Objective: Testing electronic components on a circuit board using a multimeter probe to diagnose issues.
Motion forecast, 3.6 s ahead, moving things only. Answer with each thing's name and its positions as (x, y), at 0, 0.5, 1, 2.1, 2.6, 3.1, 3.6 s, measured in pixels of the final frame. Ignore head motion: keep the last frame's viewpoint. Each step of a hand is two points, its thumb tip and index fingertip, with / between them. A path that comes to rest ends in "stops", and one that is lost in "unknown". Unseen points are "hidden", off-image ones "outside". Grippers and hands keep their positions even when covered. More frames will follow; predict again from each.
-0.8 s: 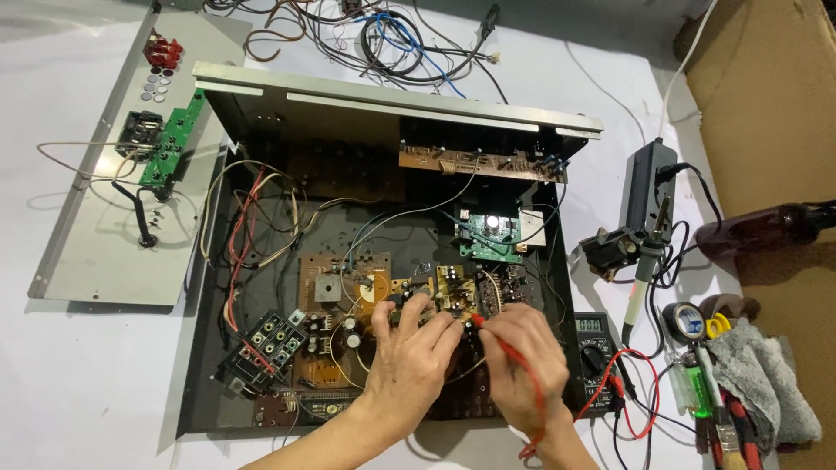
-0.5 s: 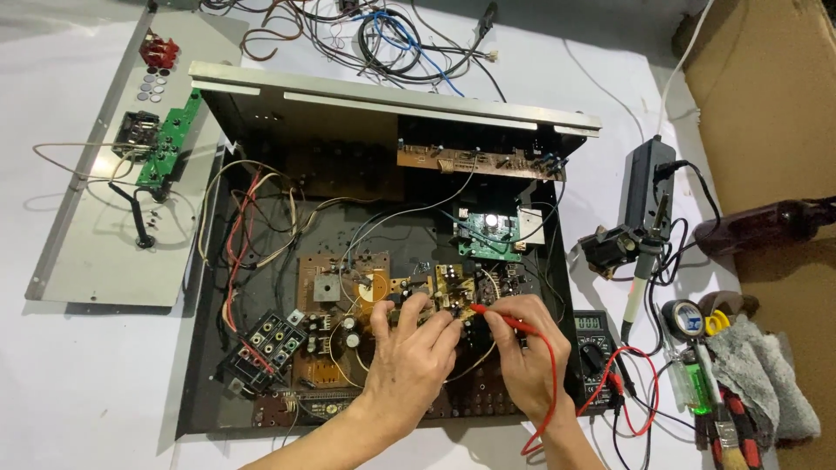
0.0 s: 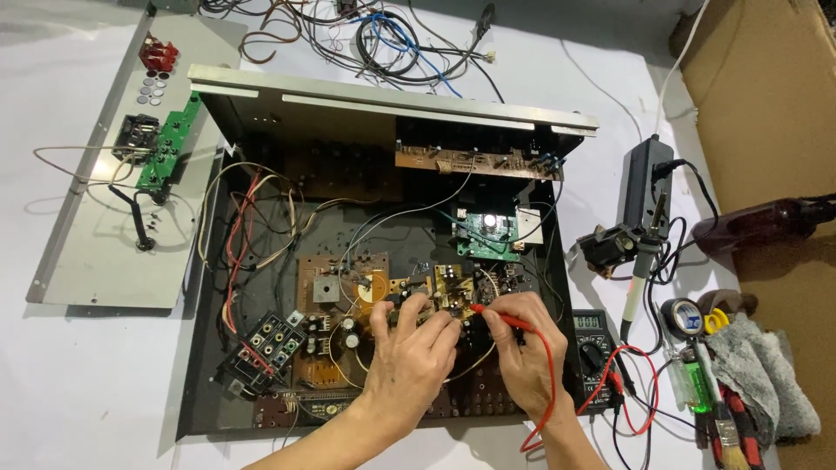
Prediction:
red multimeter probe: (504, 317) (507, 315) (504, 315) (505, 319) (545, 319) (521, 340) (504, 332)
left hand: (448, 343)/(455, 324) (449, 347)/(455, 323) (448, 346)/(456, 322) (448, 344)/(456, 323) (453, 353)/(458, 324) (398, 332)/(396, 328) (409, 336)/(402, 344)
right hand: (491, 312)/(487, 313) (496, 309)/(489, 311) (489, 310)/(487, 313) (488, 313)/(486, 315) (540, 313)/(528, 311) (511, 331)/(500, 340) (491, 327)/(483, 328)

